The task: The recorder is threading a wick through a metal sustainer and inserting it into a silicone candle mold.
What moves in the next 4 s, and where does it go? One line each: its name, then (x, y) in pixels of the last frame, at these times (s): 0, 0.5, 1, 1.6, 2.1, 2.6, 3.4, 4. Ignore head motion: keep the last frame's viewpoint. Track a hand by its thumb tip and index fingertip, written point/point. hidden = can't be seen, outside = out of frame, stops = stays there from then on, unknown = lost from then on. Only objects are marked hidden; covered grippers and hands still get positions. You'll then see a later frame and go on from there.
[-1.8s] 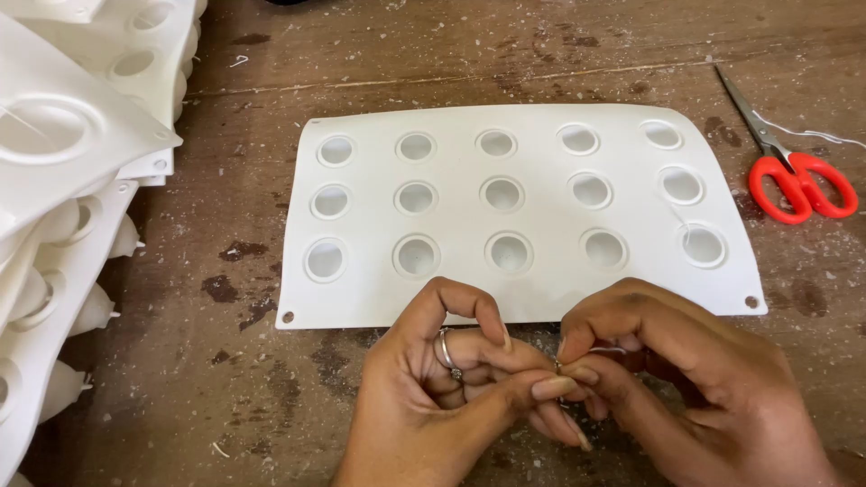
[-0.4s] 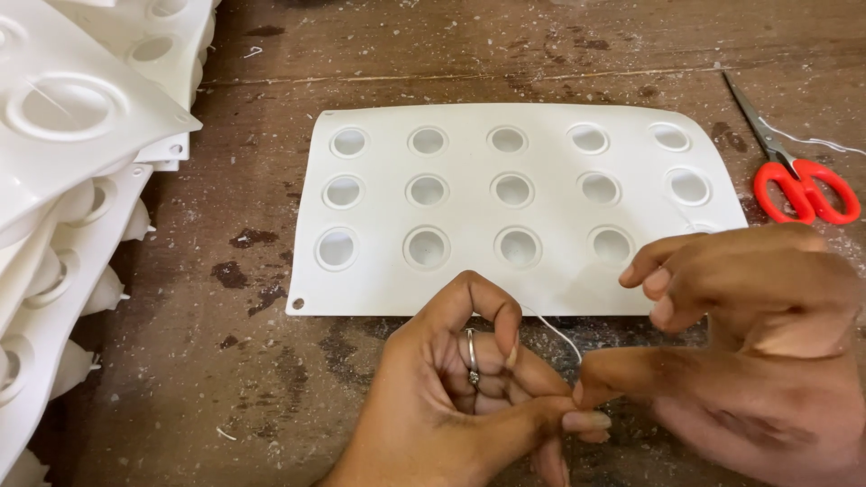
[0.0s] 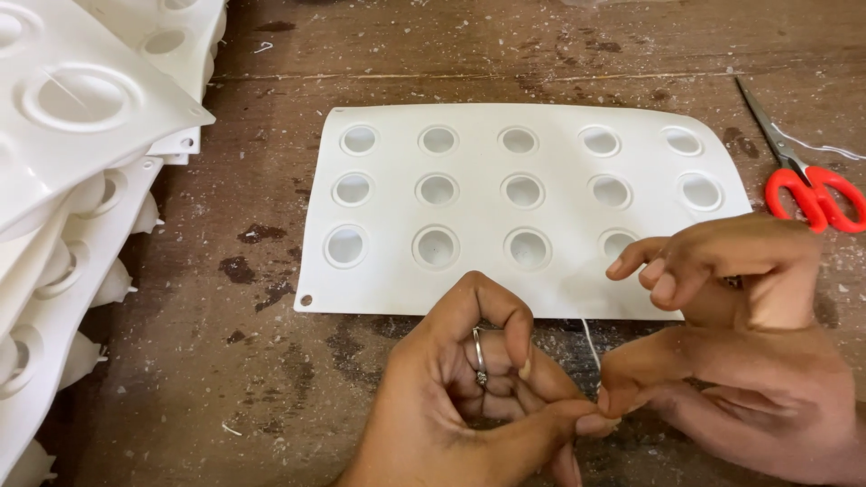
white silicone mold with 15 round cavities: (524, 206) (524, 206) (524, 206) (524, 206) (524, 206) (524, 206) (517, 175) (532, 184)
long metal needle: hidden hidden hidden (584, 426) (634, 281) (669, 212) (618, 194) (632, 213)
short white wick: (591, 346) (588, 373) (582, 362) (581, 373) (672, 231) (709, 181) (655, 193) (658, 194)
left hand: (576, 395)/(521, 347) (573, 382)/(516, 343) (578, 380)/(533, 345) (577, 383)/(528, 346) (529, 332)/(516, 298) (554, 317)/(594, 249) (554, 306)/(573, 260) (567, 273)/(571, 251)
right hand: (605, 392)/(611, 385) (661, 370)/(653, 330) (613, 410)/(621, 343) (602, 384)/(588, 372) (689, 233)/(679, 230) (710, 187)/(707, 170) (654, 202)/(662, 177) (659, 208)/(658, 181)

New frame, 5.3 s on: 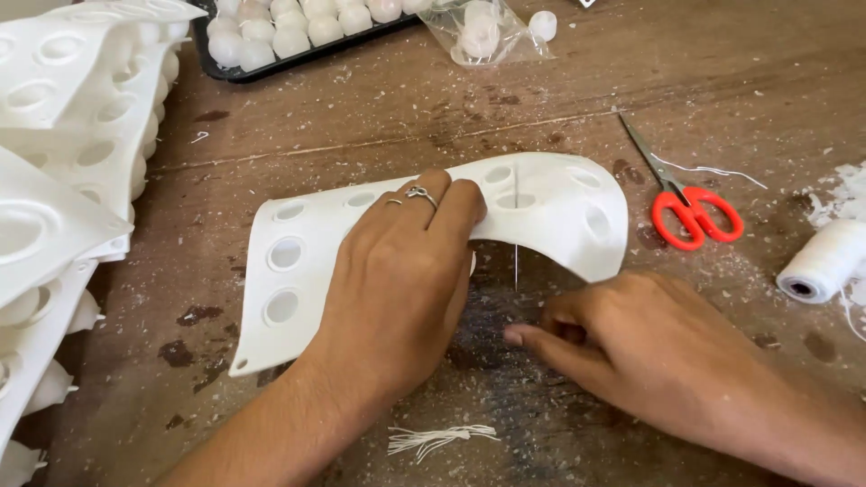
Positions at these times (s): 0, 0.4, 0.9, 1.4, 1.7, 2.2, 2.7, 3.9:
white silicone mold with 15 round cavities: (440, 223) (434, 221) (421, 211) (422, 243) (416, 246) (422, 240) (419, 250) (418, 253)
long metal needle: (517, 227) (513, 260) (512, 329) (506, 395) stops
short white wick: (516, 176) (491, 198) (482, 254) (499, 269) (509, 278) (526, 292) hidden (519, 286)
left hand: (444, 242)/(461, 217) (435, 244)/(457, 224) (418, 199)/(422, 185) (457, 313)/(483, 294) (460, 344)/(459, 337) (464, 354)/(456, 351) (470, 363)/(459, 362) (490, 298)/(480, 300)
right hand: (534, 343)/(593, 372) (533, 296)/(520, 301) (554, 386)/(563, 426) (578, 434)/(655, 449) (553, 261)/(533, 246) (543, 303)/(534, 278) (530, 308)/(527, 287) (512, 273)/(512, 254)

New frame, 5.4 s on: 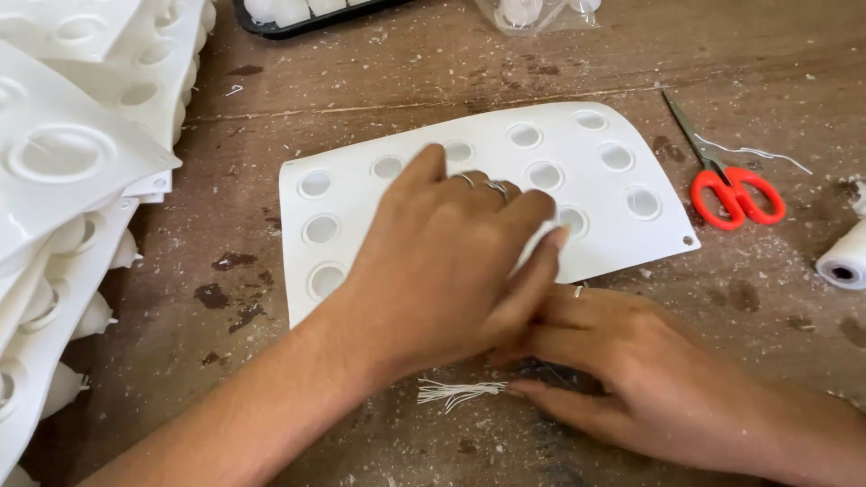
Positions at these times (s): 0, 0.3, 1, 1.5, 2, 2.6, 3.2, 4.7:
short white wick: hidden hidden (510, 342) (499, 333) (509, 344) (502, 332) (496, 321) (489, 342)
bundle of cut white wicks: (464, 391) (471, 394) (504, 379) (494, 377) stops
left hand: (557, 235)/(527, 240) (515, 246)/(514, 288) (481, 387)/(506, 328) (500, 385)/(485, 337) (498, 369)/(512, 348) (486, 356)/(500, 335) (477, 350)/(486, 328) (470, 357)/(471, 330)
right hand: (531, 399)/(521, 360) (509, 404)/(500, 374) (547, 332)/(544, 315) (546, 325)/(550, 297) (509, 380)/(477, 303) (532, 355)/(509, 317) (528, 353)/(510, 323) (535, 404)/(521, 345)

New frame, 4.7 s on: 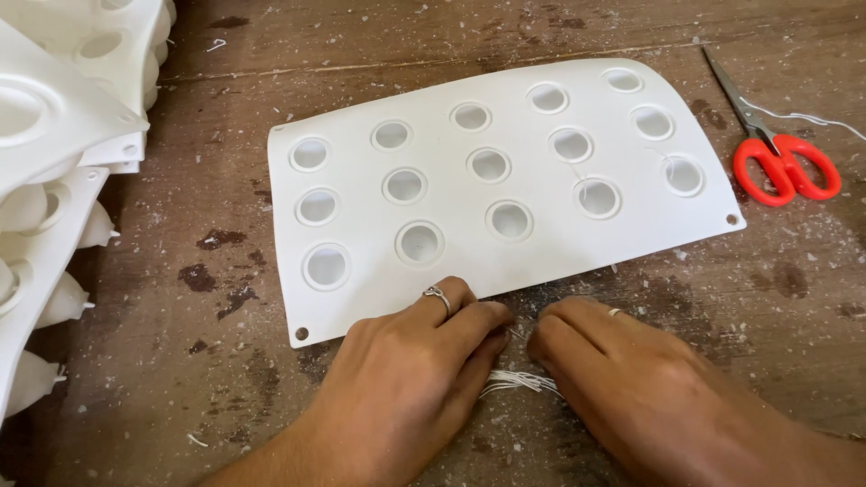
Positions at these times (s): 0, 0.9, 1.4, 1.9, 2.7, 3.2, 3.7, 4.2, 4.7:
long metal needle: hidden (554, 335) (555, 340) (540, 328) (544, 335) (540, 335) (541, 336) (550, 347) (560, 359)
short white wick: (516, 334) (523, 335) (567, 350) (570, 363) (555, 333) (552, 333) (552, 333) (562, 345) (574, 358)
left hand: (495, 351)/(495, 320) (441, 363)/(480, 304) (526, 355)/(522, 306) (521, 332)/(516, 313) (520, 328)/(509, 281) (522, 328)/(507, 281) (525, 332)/(509, 277) (537, 354)/(523, 289) (543, 355)/(522, 288)
right hand: (564, 401)/(549, 337) (586, 353)/(570, 312) (578, 355)/(558, 332) (569, 351)/(543, 329) (574, 341)/(566, 310) (568, 341)/(561, 309) (568, 347)/(560, 315) (569, 382)/(565, 343) (602, 418)/(592, 386)

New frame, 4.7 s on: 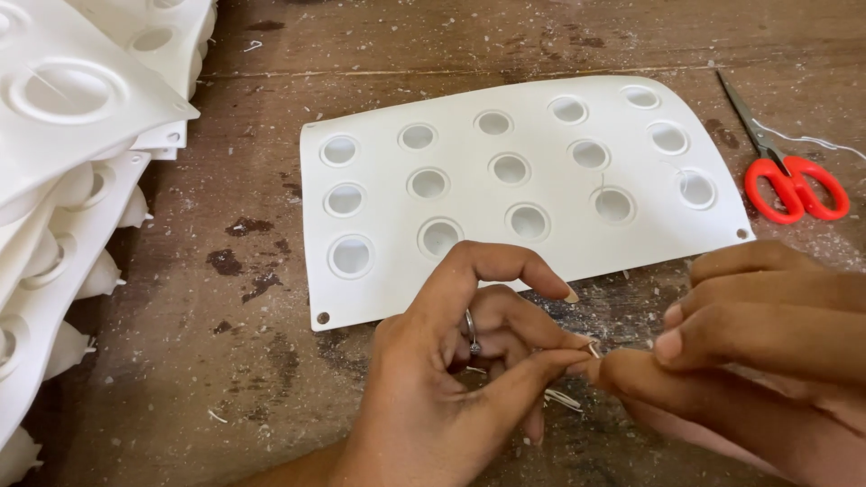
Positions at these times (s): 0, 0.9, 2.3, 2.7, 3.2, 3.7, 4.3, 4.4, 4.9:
white silicone mold with 15 round cavities: (511, 184) (511, 184) (531, 203) (540, 209) (538, 213) (540, 213) (539, 201) (539, 202) (552, 201)
long metal needle: (582, 350) hidden (602, 218) (587, 228) (583, 228) (578, 231) (582, 230) (581, 232) (584, 217)
short white wick: (594, 352) (579, 351) (638, 207) (607, 223) (594, 227) (594, 226) (582, 223) (579, 224) (582, 202)
left hand: (564, 347)/(547, 283) (556, 330)/(526, 301) (522, 345)/(542, 298) (528, 355)/(546, 303) (534, 357)/(548, 306) (533, 361)/(551, 308) (533, 283)/(540, 242) (533, 279)/(535, 255) (556, 255)/(549, 260)
right hand: (618, 413)/(612, 377) (606, 356)/(605, 317) (699, 203)/(685, 185) (648, 228)/(634, 203) (624, 231)/(626, 203) (625, 234)/(625, 204) (618, 232)/(617, 208) (616, 234)/(615, 211) (614, 239)/(606, 214)

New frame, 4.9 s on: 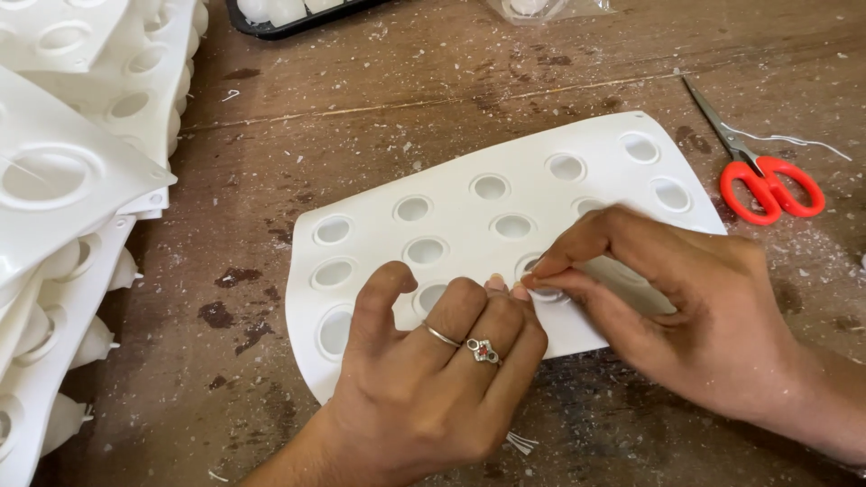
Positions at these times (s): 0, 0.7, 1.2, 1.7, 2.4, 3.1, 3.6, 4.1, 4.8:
white silicone mold with 15 round cavities: (511, 239) (509, 237) (496, 240) (496, 247) (490, 241) (492, 239) (494, 246) stops
long metal needle: (535, 270) (532, 249) (541, 326) (593, 366) (598, 459) stops
short white wick: (533, 250) (532, 220) (487, 250) (543, 323) hidden hidden (504, 328) (504, 295) (514, 280)
left hand: (512, 309)/(505, 315) (464, 280)/(484, 264) (430, 309)/(467, 262) (437, 308)/(470, 279) (480, 355)/(485, 332) (484, 339)/(492, 328) (476, 324)/(489, 299) (462, 334)/(481, 300) (464, 337)/(485, 302)
right hand: (572, 282)/(560, 258) (558, 384)/(573, 343) (558, 351)/(554, 369) (653, 429)/(729, 451) (602, 329)/(580, 318) (571, 292)/(570, 294) (529, 295)/(516, 278) (534, 283)/(523, 268) (532, 275)/(521, 253)

